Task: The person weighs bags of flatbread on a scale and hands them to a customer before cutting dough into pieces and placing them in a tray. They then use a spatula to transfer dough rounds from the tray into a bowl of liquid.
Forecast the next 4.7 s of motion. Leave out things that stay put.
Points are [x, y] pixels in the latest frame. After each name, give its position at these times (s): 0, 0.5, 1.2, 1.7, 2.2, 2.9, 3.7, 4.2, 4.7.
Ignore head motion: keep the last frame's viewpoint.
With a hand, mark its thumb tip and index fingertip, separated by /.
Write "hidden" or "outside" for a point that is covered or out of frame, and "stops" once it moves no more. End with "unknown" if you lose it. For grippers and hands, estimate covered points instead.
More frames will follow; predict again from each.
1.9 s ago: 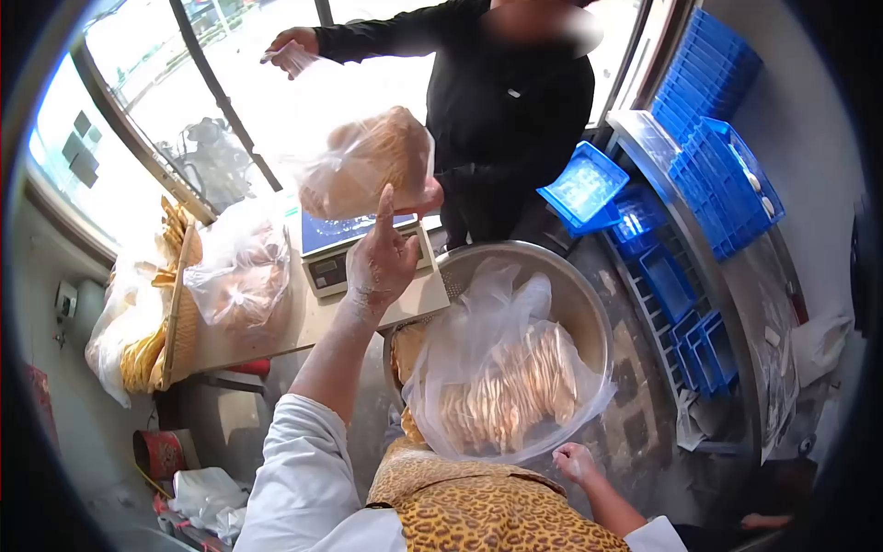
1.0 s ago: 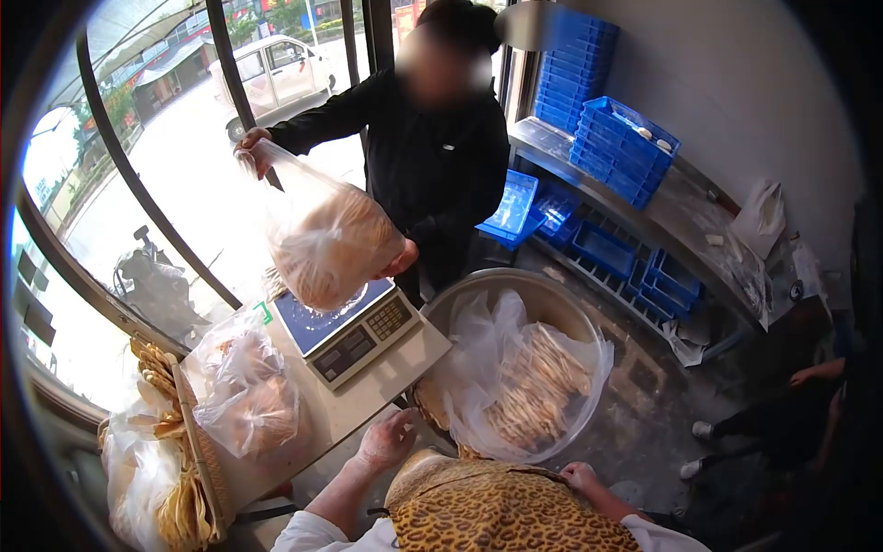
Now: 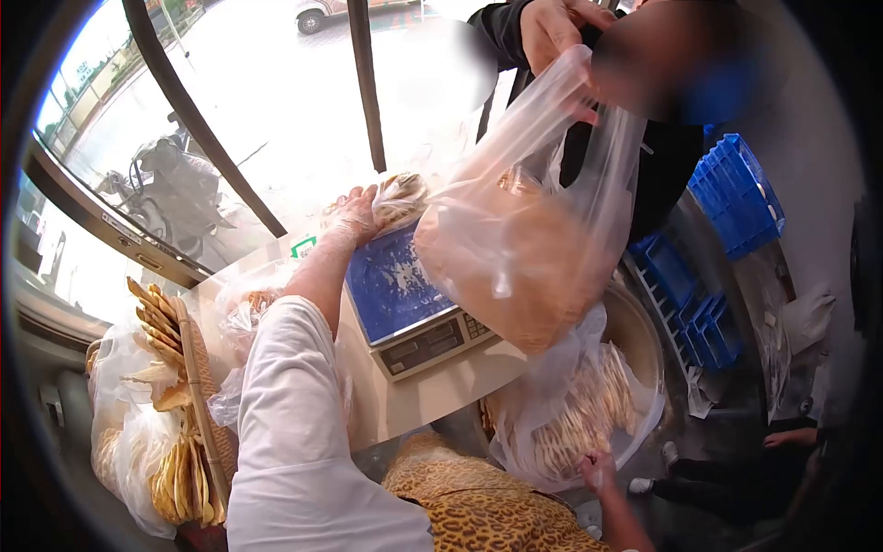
large plastic bag of flatbread: [521, 248] [521, 248] [521, 248] [442, 182] [385, 240] [433, 252] [405, 265] stops
small plastic bag of flatbread: [386, 203] [302, 195] [277, 237] stops
digital scale with blue platform: [414, 301] [414, 301] [414, 301] [414, 301] [414, 301] [414, 301] [438, 314] stops
left hand: [379, 218]/[370, 186] [274, 178]/[279, 173] [338, 155]/[342, 158] [384, 171]/[410, 167] [354, 289]/[333, 260] [347, 275]/[340, 259] [385, 378]/[390, 362] [400, 394]/[388, 375] [402, 394]/[388, 376]
right hand: [581, 459]/[580, 460] [626, 272]/[621, 266] [537, 151]/[565, 138] [504, 217]/[497, 198] [472, 205]/[432, 212] [501, 220]/[498, 224] [502, 259]/[489, 261] [484, 295]/[491, 264] [487, 301]/[516, 274]

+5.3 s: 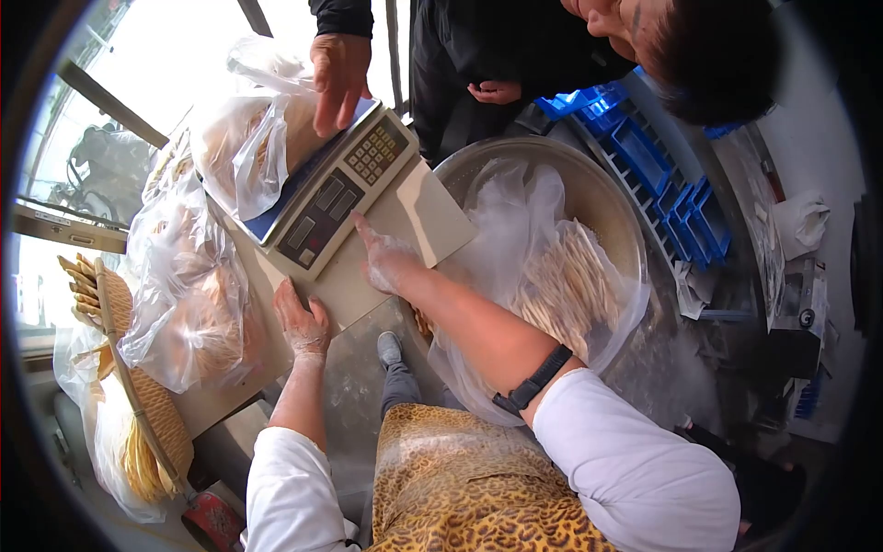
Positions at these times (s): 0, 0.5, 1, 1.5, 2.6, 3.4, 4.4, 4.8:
digital scale with blue platform: [326, 186] [326, 186] [326, 186] [326, 186] [326, 186] [326, 186] [326, 186] [311, 199]
left hand: [309, 299]/[286, 276] [309, 302]/[288, 279] [309, 300]/[288, 277] [309, 300]/[287, 276] [377, 418]/[371, 403] [368, 412]/[361, 401] [297, 319]/[291, 300] [291, 277]/[283, 258]
right hand: [369, 268]/[361, 211] [362, 260]/[353, 206] [343, 235]/[337, 189] [357, 249]/[358, 211] [562, 437]/[569, 439] [557, 405]/[555, 411] [472, 231]/[465, 209] [409, 145]/[404, 126]

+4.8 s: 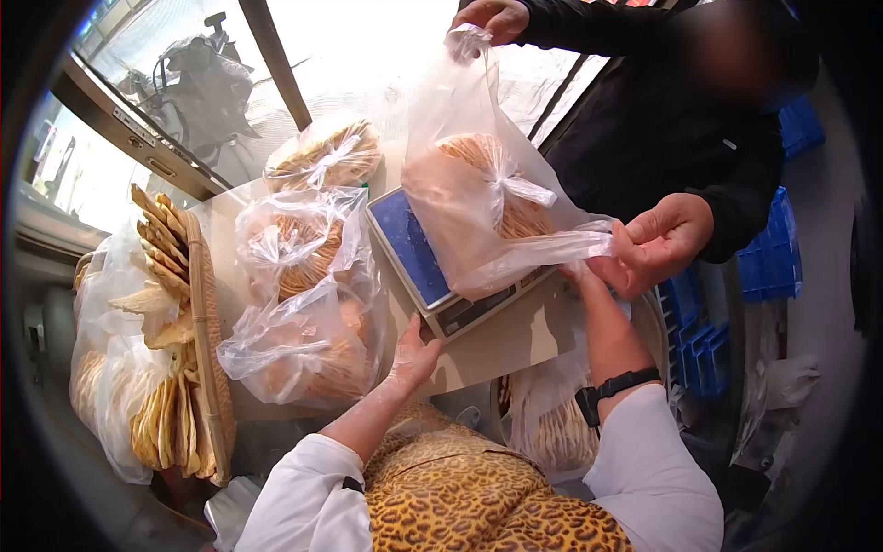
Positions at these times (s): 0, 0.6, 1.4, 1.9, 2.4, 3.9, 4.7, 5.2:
digital scale with blue platform: [455, 265] [459, 273] [471, 257] stops
left hand: [434, 340]/[421, 313] [406, 343]/[395, 314] [419, 349]/[399, 314] [430, 395]/[421, 361] [785, 167]/[792, 102] [335, 488]/[329, 477] [359, 521]/[351, 513] [350, 517]/[344, 510]
right hand: [548, 253]/[547, 232] [542, 333]/[546, 300] [581, 434]/[590, 411] [589, 439]/[598, 417] [589, 438]/[597, 420] [535, 385]/[554, 357] [525, 323]/[565, 281] [509, 310]/[567, 281]

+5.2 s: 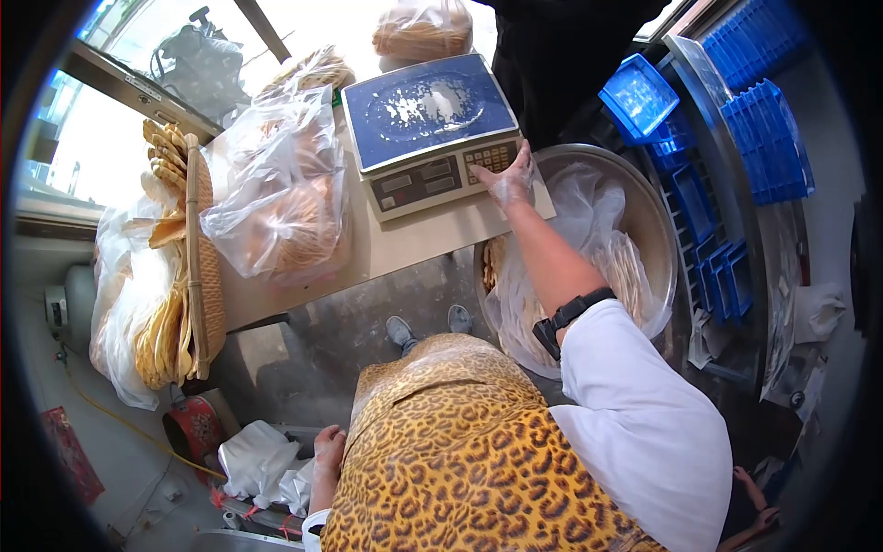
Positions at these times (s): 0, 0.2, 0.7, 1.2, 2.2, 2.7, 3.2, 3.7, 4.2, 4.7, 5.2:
left hand: [343, 432]/[339, 427] [343, 433]/[339, 428] [346, 426]/[341, 419] [345, 426]/[341, 420] [347, 353]/[343, 343] [337, 343]/[339, 337] [326, 379]/[327, 374] [294, 211]/[277, 171] [277, 188]/[279, 163] [253, 191]/[247, 177] [235, 149]/[245, 161]
right hand: [472, 170]/[529, 141] [471, 168]/[529, 141] [483, 185]/[529, 155] [480, 176]/[526, 154] [589, 291]/[608, 279] [565, 391]/[579, 383] [531, 399]/[534, 392] [532, 441]/[523, 441] [531, 442]/[525, 443] [522, 442]/[521, 443] [522, 435]/[521, 435]

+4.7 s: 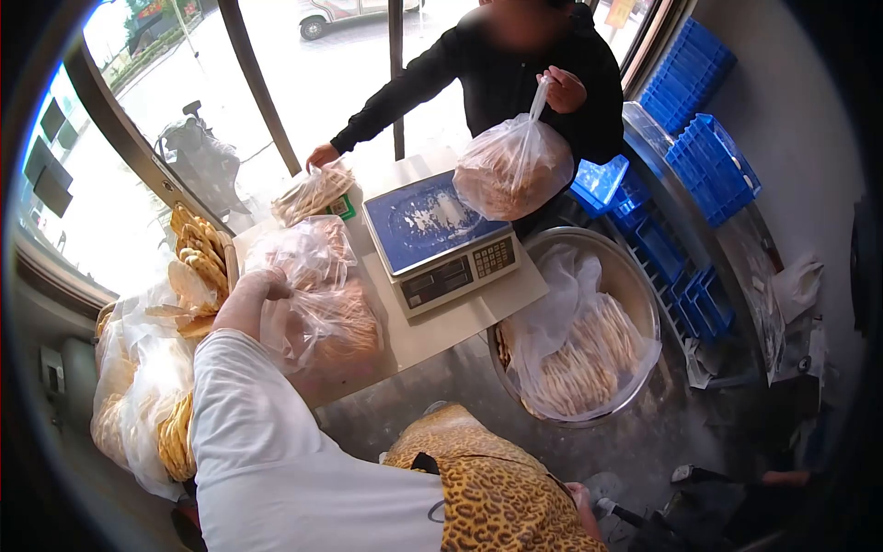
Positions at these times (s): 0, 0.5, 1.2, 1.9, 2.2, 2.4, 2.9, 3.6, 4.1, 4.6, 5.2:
pair of small dough pieces: hidden hidden hidden [755, 281] [755, 281] [755, 281] [755, 281] [757, 276] [755, 161] [722, 151] [726, 151]
left hand: [290, 292]/[280, 279] [284, 251]/[293, 263] [489, 329]/[496, 297] [698, 399]/[705, 384] [727, 355]/[730, 343] [741, 319]/[742, 309] [749, 285]/[746, 275] [760, 275]/[755, 277] [757, 161]/[750, 162] [722, 145]/[718, 143] [736, 148]/[733, 143]
right hand: [562, 485]/[561, 488] [559, 482]/[558, 483] [578, 491]/[579, 490] [698, 423]/[696, 424] [700, 421]/[699, 422] [714, 414]/[713, 415] [746, 372]/[744, 374] [740, 384]/[740, 386] [743, 338]/[743, 339] stops

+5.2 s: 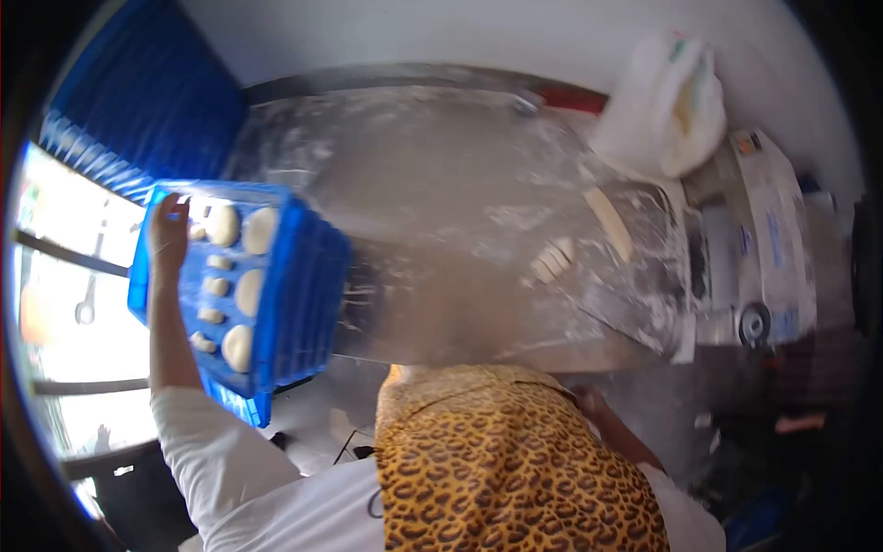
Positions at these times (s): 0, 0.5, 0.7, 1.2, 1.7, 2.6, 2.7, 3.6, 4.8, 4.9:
pair of small dough pieces: [546, 266] [546, 266] [550, 265] [414, 293] [187, 264] stops
pair of small dough pieces: [563, 253] [563, 253] [563, 253] [563, 253] [563, 253] [563, 253] [563, 253] [551, 268] [181, 313] [181, 312]
left hand: [188, 204]/[181, 198] [560, 278]/[546, 253] [555, 281]/[544, 260] [415, 295]/[418, 266] [188, 258]/[183, 261] [178, 273]/[170, 259] [188, 255]/[182, 240] [562, 269]/[549, 271] [169, 317]/[167, 295] [169, 318]/[167, 297]
right hand: [568, 394]/[567, 397] [612, 425]/[611, 427] [620, 440]/[618, 442] [592, 391]/[592, 397] [554, 391]/[552, 398] [557, 394]/[559, 398] [565, 394]/[565, 397] [597, 432]/[590, 434] [543, 381]/[542, 390] [543, 382]/[541, 391]

